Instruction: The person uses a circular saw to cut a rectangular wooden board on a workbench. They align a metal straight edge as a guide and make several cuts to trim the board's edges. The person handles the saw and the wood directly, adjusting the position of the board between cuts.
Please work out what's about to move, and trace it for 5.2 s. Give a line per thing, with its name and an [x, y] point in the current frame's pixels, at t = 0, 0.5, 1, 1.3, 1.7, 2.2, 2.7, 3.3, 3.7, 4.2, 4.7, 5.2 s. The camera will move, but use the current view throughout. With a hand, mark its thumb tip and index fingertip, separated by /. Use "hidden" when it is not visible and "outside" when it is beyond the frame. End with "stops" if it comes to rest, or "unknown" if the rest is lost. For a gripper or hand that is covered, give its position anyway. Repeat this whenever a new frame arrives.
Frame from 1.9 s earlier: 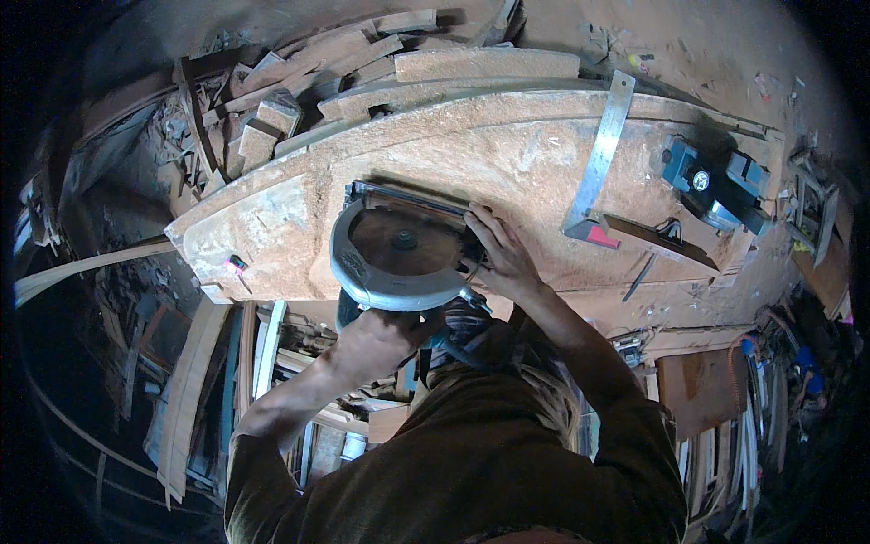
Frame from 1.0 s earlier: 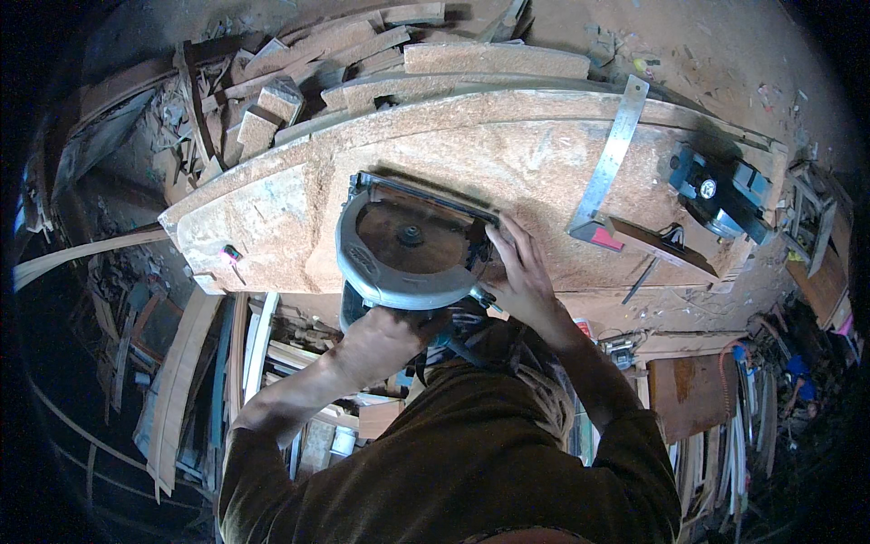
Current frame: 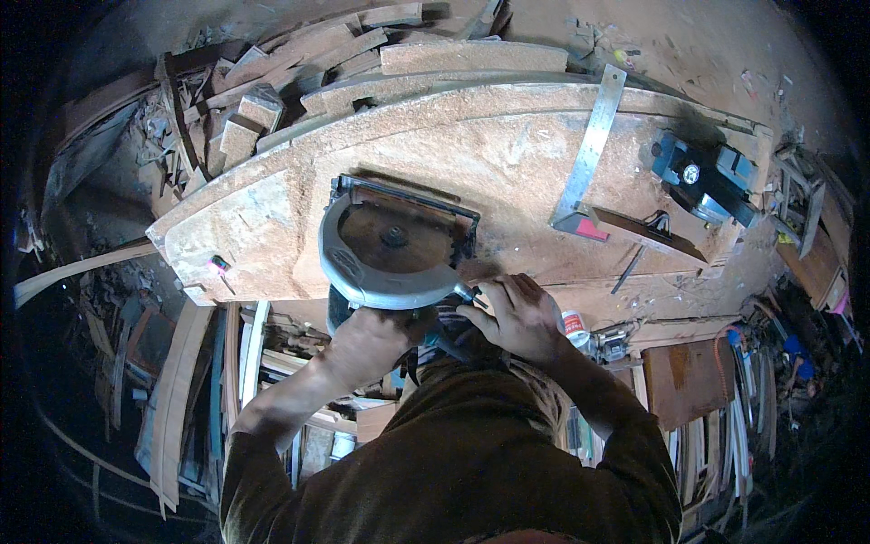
teal circular saw: [393, 256] [395, 254] [380, 238] [388, 251] [389, 262] stops
metal try square with red handle: [585, 163] [585, 163] [585, 163] [585, 163] [585, 163] [585, 163] [585, 163] [590, 153] [369, 197] [274, 273] [282, 250] [282, 250]
blue electric planer: [705, 178] [705, 178] [705, 178] [705, 178] [705, 178] [705, 178] [705, 178] [705, 178] [705, 178] [705, 178] [705, 178] [725, 199]
wooden strip fence with thin metal arm: [647, 235] [647, 235] [647, 235] [647, 235] [583, 288] [483, 409] [310, 415] [294, 328] [274, 284] stops
left hand: [400, 339]/[424, 320] [397, 331]/[415, 309] [399, 314]/[418, 289] [415, 349]/[412, 332] [571, 383]/[566, 358] [487, 447]/[462, 411] [305, 434]/[307, 406] [285, 330]/[293, 322] [341, 298]/[353, 296] [375, 331]/[384, 330] [438, 315]/[443, 310] [498, 348]/[496, 343]
right hand: [464, 307]/[480, 287] [477, 267]/[462, 295] [459, 241]/[452, 277] [624, 231]/[635, 209] [626, 281]/[615, 264] [702, 255]/[718, 234] [588, 222]/[586, 200] [582, 232]/[588, 209] [398, 363]/[390, 330] [307, 364]/[304, 346] [705, 271]/[721, 250] [727, 214]/[730, 183]

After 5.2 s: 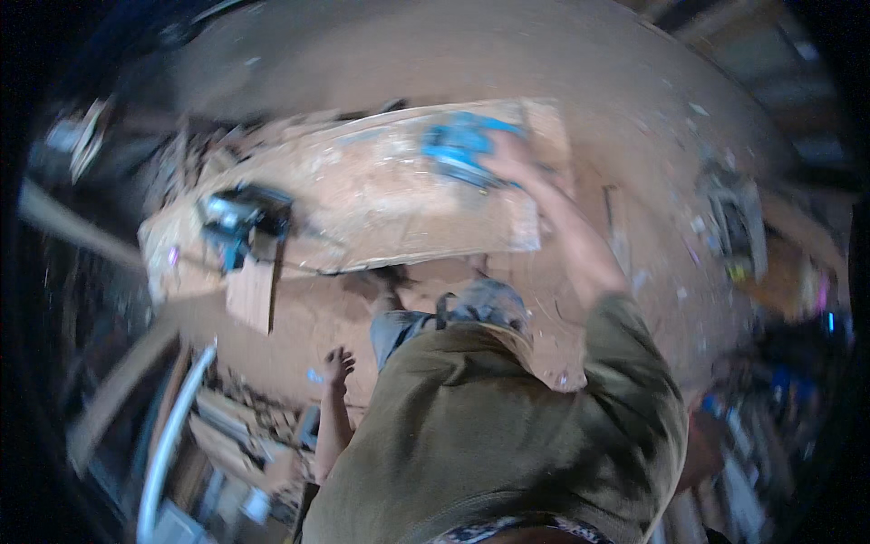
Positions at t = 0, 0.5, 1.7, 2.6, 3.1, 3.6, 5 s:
rectangular wooden board: [254, 286] [254, 286] [254, 286] [254, 286] [254, 286] [254, 286] [265, 263]
blue electric planer: [469, 147] [642, 272] [586, 210] [585, 218] stops
left hand: [341, 347]/[344, 348] [373, 345]/[380, 353] [483, 408]/[484, 413] [419, 388]/[424, 384] [346, 420]/[350, 417] [319, 412]/[326, 416] [248, 297]/[268, 303]
right hand: [479, 159]/[480, 137] [652, 270]/[651, 270] [577, 214]/[578, 210] [417, 219]/[432, 221] [272, 212]/[293, 202] [276, 206]/[293, 196] [233, 235]/[249, 221]

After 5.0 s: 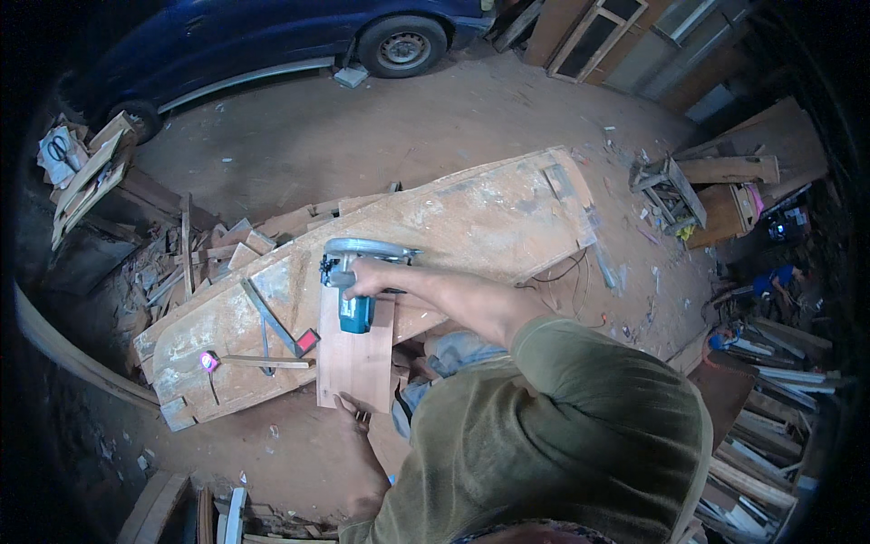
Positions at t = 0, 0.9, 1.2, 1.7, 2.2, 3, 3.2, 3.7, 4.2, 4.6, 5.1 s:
teal circular saw: [363, 276] [613, 217] [653, 217] [663, 216] [664, 215] [614, 185] [609, 188] [609, 202] stops
rectangular wooden board: [355, 347] [406, 298] [492, 231] [539, 223] [530, 236] stops
left hand: [332, 397]/[347, 402] [347, 383]/[328, 397] [403, 306]/[364, 310] [480, 231]/[469, 239] [449, 263]/[439, 262] [526, 410]/[526, 414] [558, 363]/[535, 369] [626, 363]/[600, 348] [694, 500]/[698, 494] outside outside
right hand: [350, 301]/[359, 286] [609, 230]/[600, 224] [648, 223]/[642, 225] [663, 212]/[659, 220] [656, 216]/[650, 218] [596, 190]/[590, 187] [596, 190]/[593, 191] [619, 169]/[617, 162] [496, 272]/[498, 261] [427, 372]/[434, 356] [372, 467]/[372, 457]

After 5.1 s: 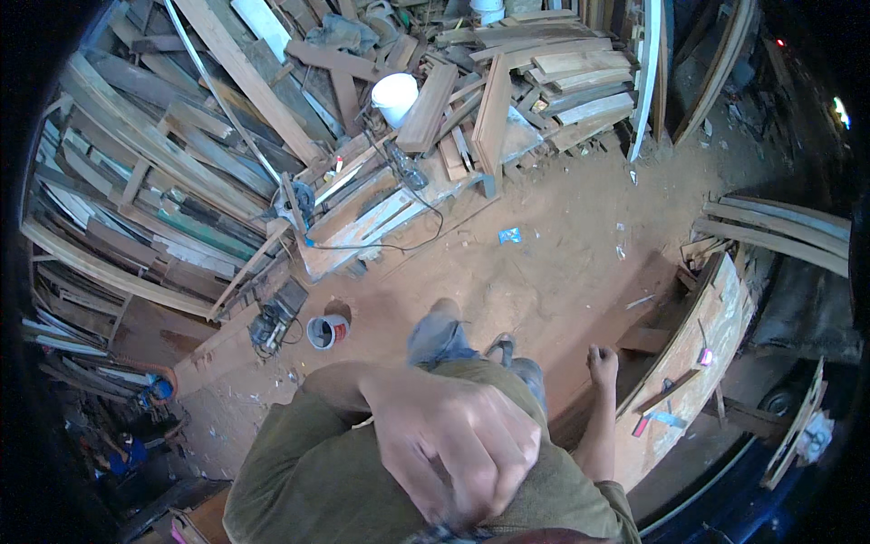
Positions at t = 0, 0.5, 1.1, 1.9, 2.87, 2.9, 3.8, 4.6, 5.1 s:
cross-shaped wooden straight edge guide: hidden hidden [301, 134] [347, 176] [457, 162] [473, 174] [551, 484] outside [469, 537]
left hand: [419, 533]/[451, 518] [277, 71]/[300, 55] [344, 142]/[351, 145] [335, 174]/[336, 170] [464, 139]/[483, 160] [483, 154]/[500, 177] [526, 487]/[539, 479] [484, 543]/outside [453, 525]/[462, 532]
right hand: [592, 345]/[592, 354] [533, 288]/[540, 299] [516, 246]/[521, 256] [506, 243]/[513, 253] [454, 234]/[450, 242] [463, 252]/[455, 261] [413, 543]/[410, 536] outside outside

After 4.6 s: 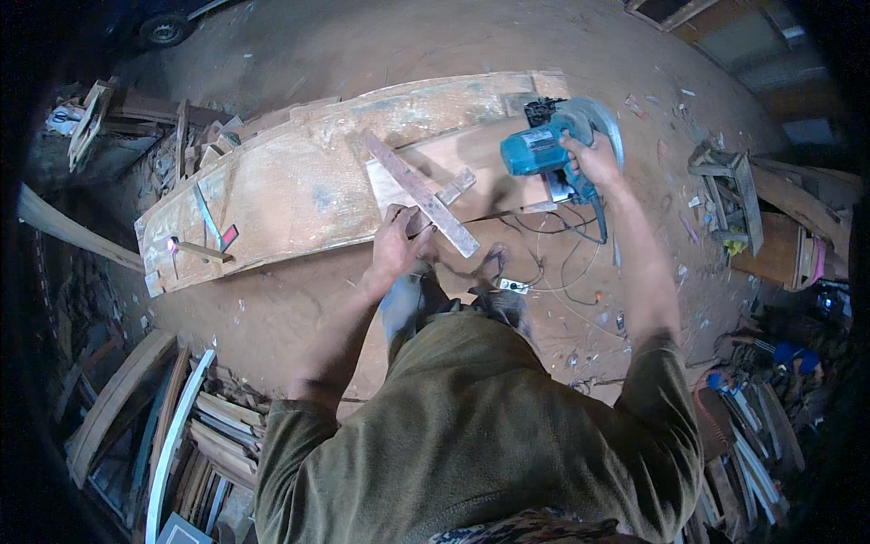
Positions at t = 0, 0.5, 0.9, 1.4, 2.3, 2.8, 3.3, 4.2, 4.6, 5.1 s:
teal circular saw: [564, 147] [638, 293] [627, 304] [614, 268] [542, 227] [539, 226] [535, 223] stops
cross-shaped wooden straight edge guide: [420, 193] [472, 197] [482, 187] [494, 188] [506, 167] stops
left hand: [430, 232]/[417, 210] [473, 242]/[471, 221] [485, 231]/[483, 210] [495, 231]/[485, 177] [494, 230]/[496, 178] [495, 226]/[495, 179] [492, 226]/[495, 178] [488, 212]/[495, 180] stops
right hand: [565, 144]/[565, 143] [635, 304]/[638, 291] [629, 319]/[633, 308] [610, 287]/[616, 275] [547, 250]/[553, 234] stops

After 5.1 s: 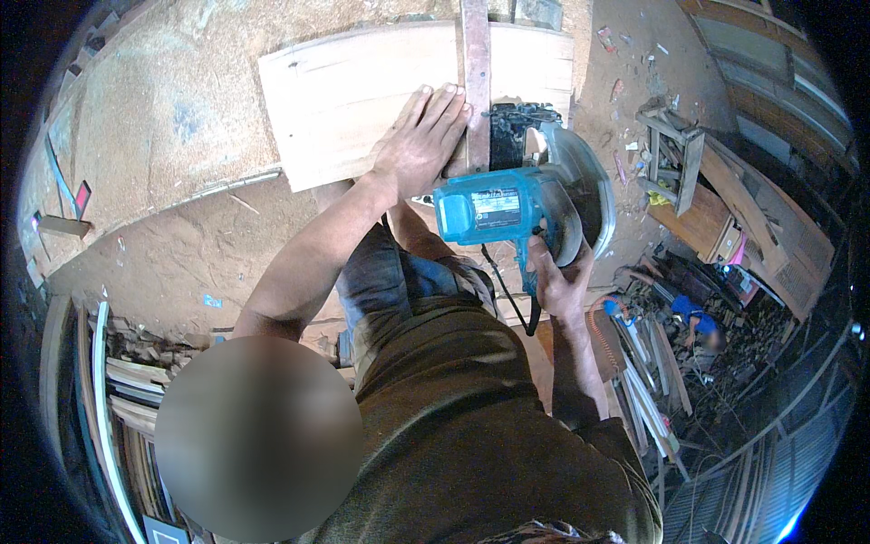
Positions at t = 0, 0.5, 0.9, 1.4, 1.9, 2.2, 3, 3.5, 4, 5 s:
teal circular saw: [526, 194] [525, 194] [525, 192] [525, 190] [529, 185] [529, 184] [537, 177] [534, 167] [549, 174] [545, 160]
cross-shaped wooden straight edge guide: [477, 82] [477, 82] [477, 82] [476, 82] [476, 81] [475, 81] [465, 75] [438, 54] [442, 44] [471, 64]
left hand: [440, 154]/[467, 106] [442, 157]/[466, 108] [442, 152]/[465, 108] [444, 153]/[464, 109] [449, 155]/[464, 108] [448, 154]/[464, 108] [441, 155]/[456, 106] [424, 145]/[433, 99] [427, 152]/[440, 104] [456, 124]/[454, 113]
right hand: [534, 240]/[544, 218] [533, 239]/[542, 215] [533, 236]/[543, 216] [536, 234]/[547, 210] [536, 231]/[546, 205] [534, 231]/[544, 204] [525, 218]/[535, 200] [492, 213]/[514, 188] [500, 208]/[515, 181] [533, 199]/[542, 176]

